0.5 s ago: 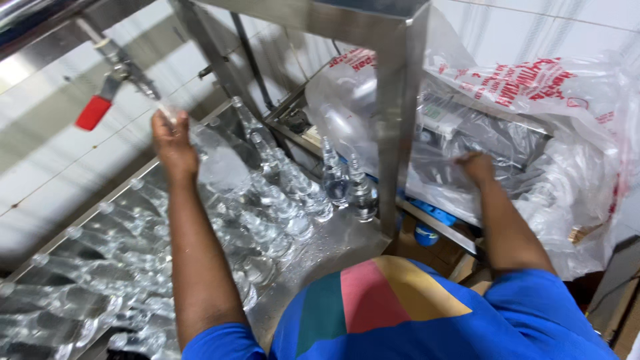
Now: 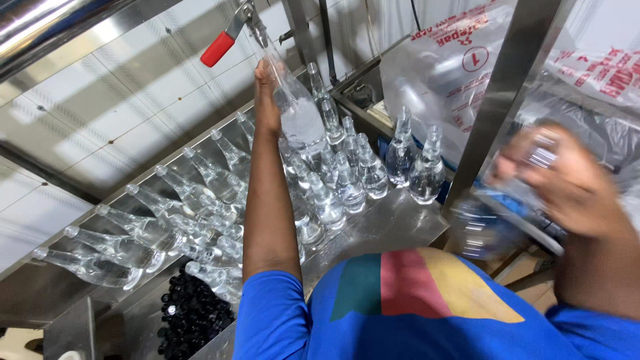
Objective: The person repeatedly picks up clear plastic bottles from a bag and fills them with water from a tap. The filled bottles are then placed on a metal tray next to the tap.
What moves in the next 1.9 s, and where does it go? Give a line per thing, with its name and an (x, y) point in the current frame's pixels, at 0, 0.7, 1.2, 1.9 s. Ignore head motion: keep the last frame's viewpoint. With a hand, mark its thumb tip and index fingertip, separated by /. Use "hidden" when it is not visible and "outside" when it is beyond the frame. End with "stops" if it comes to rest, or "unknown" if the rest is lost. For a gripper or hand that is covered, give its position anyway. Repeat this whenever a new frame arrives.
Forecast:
clear plastic bottle: (294, 103) (293, 112) (299, 137) (268, 155)
clear plastic bottle: (492, 208) (305, 136) (302, 102) (300, 115)
left hand: (259, 72)/(264, 57) (292, 89)/(282, 63) (286, 84)/(278, 57) (243, 105)/(239, 105)
right hand: (521, 171)/(509, 161) (256, 77)/(275, 54) (279, 69)/(282, 50) (269, 91)/(276, 78)

